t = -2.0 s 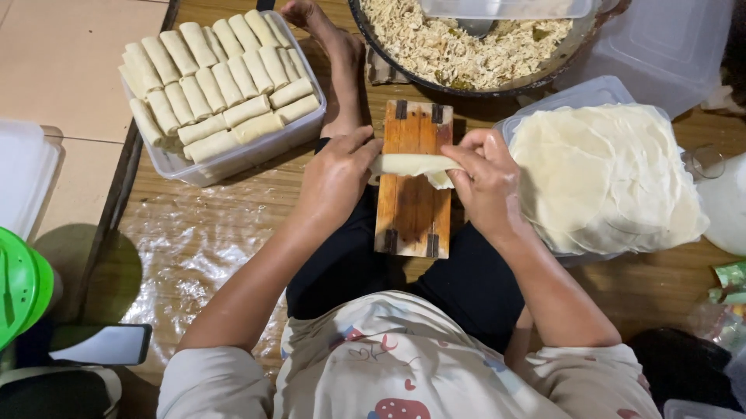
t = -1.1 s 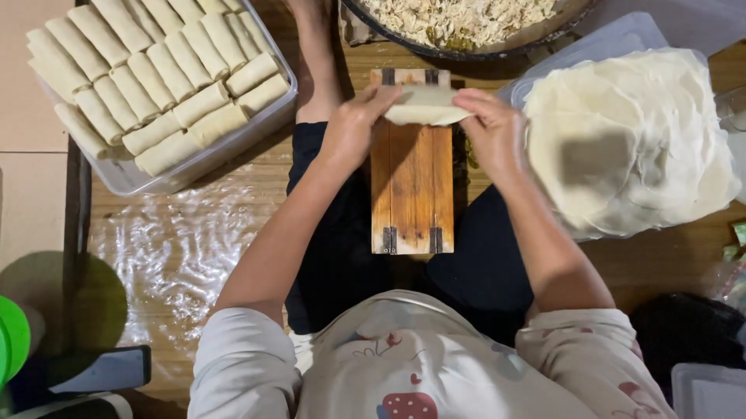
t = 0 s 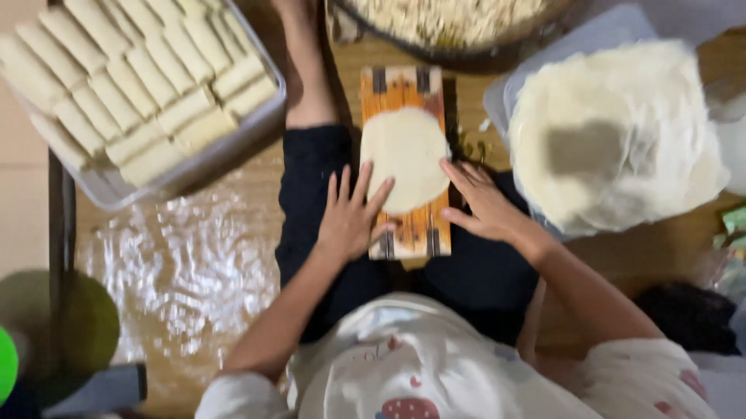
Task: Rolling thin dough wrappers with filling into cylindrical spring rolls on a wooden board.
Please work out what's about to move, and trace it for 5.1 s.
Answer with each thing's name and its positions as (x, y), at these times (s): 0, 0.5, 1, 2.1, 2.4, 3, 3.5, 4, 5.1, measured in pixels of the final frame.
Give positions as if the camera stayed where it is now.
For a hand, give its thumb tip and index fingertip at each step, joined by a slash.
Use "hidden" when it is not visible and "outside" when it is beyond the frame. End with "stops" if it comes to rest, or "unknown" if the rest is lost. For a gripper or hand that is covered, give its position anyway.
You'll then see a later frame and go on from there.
pinch of shredded filling: hidden hidden hidden hidden outside (390, 180) (398, 179) stops
left hand: (396, 227)/(391, 182) (384, 194)/(365, 153) (381, 191)/(364, 155) (381, 186)/(365, 153) (377, 186)/(361, 152) (381, 190)/(371, 183) (386, 185)/(384, 181) (388, 180)/(386, 177) (394, 196)/(391, 180)
right hand: (443, 215)/(442, 163) (413, 4)/outside outside (382, 25)/(382, 11) outside (396, 174)/(381, 168) (413, 176)/(407, 173) (410, 178)/(404, 173) (413, 183)/(410, 178)

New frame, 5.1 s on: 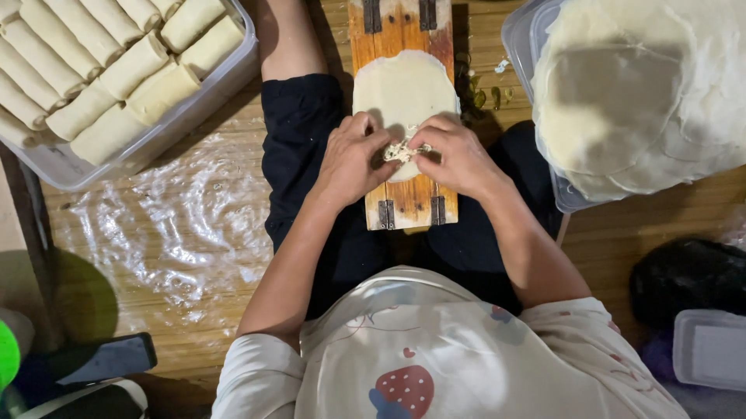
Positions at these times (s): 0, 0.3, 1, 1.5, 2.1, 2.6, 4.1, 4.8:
thin dough wrapper (spring roll): (404, 102) (404, 102) (404, 102) (406, 109) (409, 110) (404, 108) (403, 105) (373, 105)
hinged wooden board: (406, 114) (406, 114) (406, 114) (406, 114) (406, 114) (406, 114) (402, 114) (385, 123)
pinch of shredded filling: (400, 151) (398, 150) (406, 148) (408, 145) (408, 145) (408, 136) hidden hidden
left hand: (395, 169)/(391, 149) (388, 167)/(383, 146) (396, 166)/(395, 140) (409, 178)/(409, 176) (394, 174)/(395, 162) (391, 147)/(387, 148) (419, 166)/(426, 139) (397, 168)/(405, 133)
right hand: (417, 155)/(414, 149) (422, 152)/(418, 151) (411, 158)/(408, 143) (434, 159)/(433, 152) (423, 162)/(422, 158) (426, 144)/(425, 122) (444, 184)/(450, 150) (406, 195)/(427, 153)

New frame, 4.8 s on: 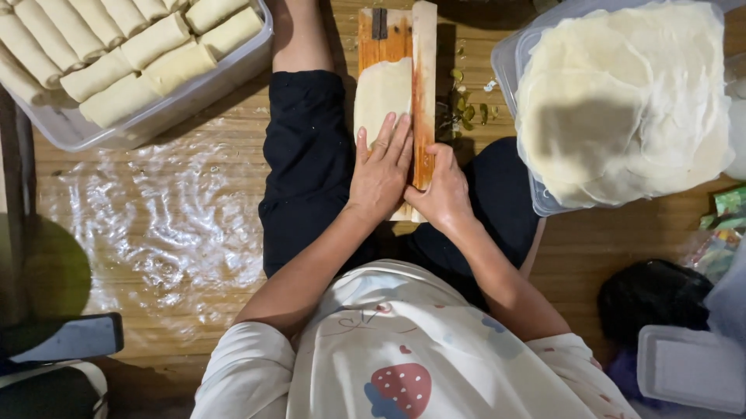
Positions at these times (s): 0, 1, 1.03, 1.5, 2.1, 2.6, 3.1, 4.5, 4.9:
thin dough wrapper (spring roll): (386, 99) (391, 99) (390, 98) (388, 105) (386, 98) (385, 104) (385, 104) (423, 114) (421, 114)
left hand: (401, 161)/(413, 128) (417, 166)/(407, 130) (416, 166)/(407, 130) (393, 157)/(359, 109) (364, 143)/(360, 144) (390, 144)/(390, 133) (386, 141)/(389, 134) (431, 76)/(427, 75) (424, 74)/(423, 76)
right hand: (407, 188)/(430, 150) (427, 74)/(434, 70) (426, 72)/(433, 68) (404, 122)/(405, 115) (373, 146)/(376, 147) (379, 95)/(387, 66) (387, 92)/(387, 71) (433, 148)/(433, 147) (429, 151)/(434, 143)

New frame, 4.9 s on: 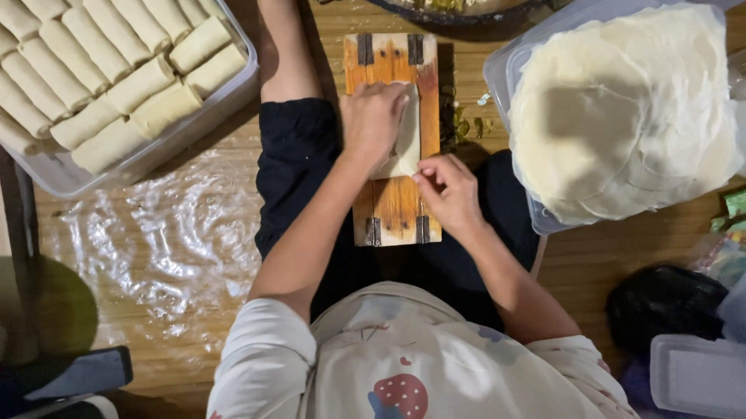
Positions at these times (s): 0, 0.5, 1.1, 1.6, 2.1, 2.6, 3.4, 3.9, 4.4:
thin dough wrapper (spring roll): (404, 140) (387, 130) (392, 132) (395, 127) (395, 120) (398, 107) (396, 82) (388, 121) (385, 138)
left hand: (406, 100)/(405, 101) (381, 176)/(381, 174) (385, 177)/(384, 173) (379, 147)/(378, 145) (386, 144)/(380, 132) (383, 135)/(386, 111) (385, 103)/(384, 70) (375, 118)/(368, 110) (372, 143)/(375, 119)
right hand: (415, 176)/(418, 169) (408, 176)/(408, 173) (406, 183)/(409, 167) (417, 148)/(414, 143) (420, 143)/(421, 127) (413, 131)/(406, 105) (404, 105)/(405, 70) (400, 119)/(410, 104) (396, 143)/(389, 128)

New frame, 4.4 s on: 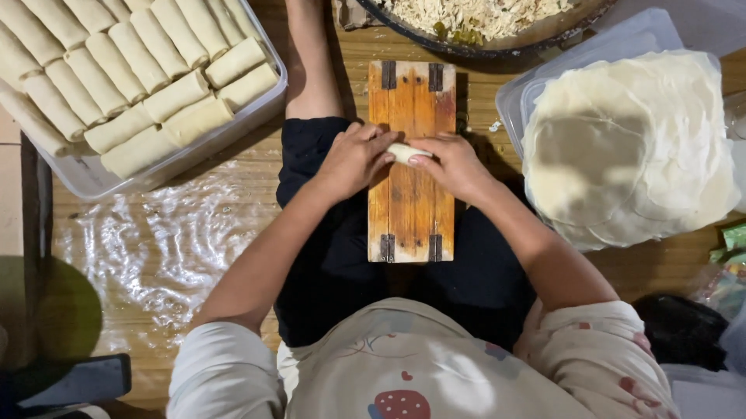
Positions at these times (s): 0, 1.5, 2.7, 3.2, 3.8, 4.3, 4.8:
thin dough wrapper (spring roll): (407, 154) (398, 179) (254, 120) outside hidden hidden hidden
thin dough wrapper: hidden hidden hidden hidden hidden (633, 134) (622, 170)
left hand: (395, 158)/(398, 136) (386, 197)/(399, 157) (244, 114)/(231, 101) outside outside (407, 139)/(414, 118) (614, 110)/(612, 99)
right hand: (417, 159)/(411, 145) (406, 193)/(408, 167) (374, 214)/(374, 186) (379, 211)/(377, 185) (398, 217)/(393, 192) (657, 173)/(656, 170) (643, 117)/(656, 104)

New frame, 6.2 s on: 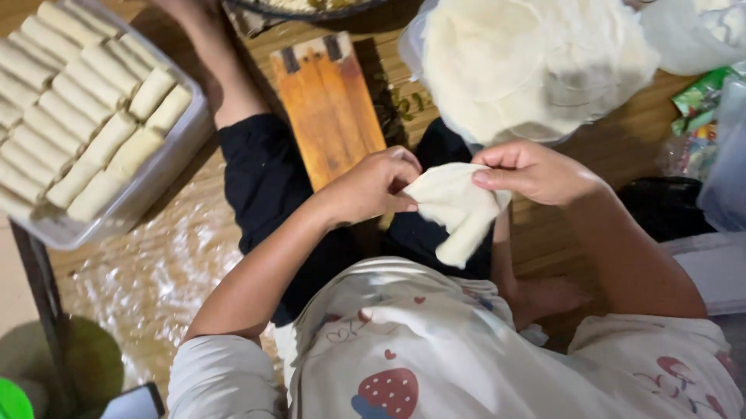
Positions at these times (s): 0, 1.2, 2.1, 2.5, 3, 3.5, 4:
thin dough wrapper: (459, 207) (342, 214) (358, 200) (336, 217) (314, 200) (305, 194) (294, 84)
left hand: (417, 212)/(416, 190) (345, 186)/(348, 184) (300, 235)/(278, 176) (342, 197)/(340, 187) (276, 175)/(290, 174) (268, 192)/(261, 189) (253, 110)/(256, 70)
right hand: (479, 178)/(470, 185) (377, 123)/(331, 161) (334, 139)/(345, 175) (303, 153)/(320, 191) (353, 205)/(346, 191) (334, 169)/(325, 167) (329, 75)/(307, 60)

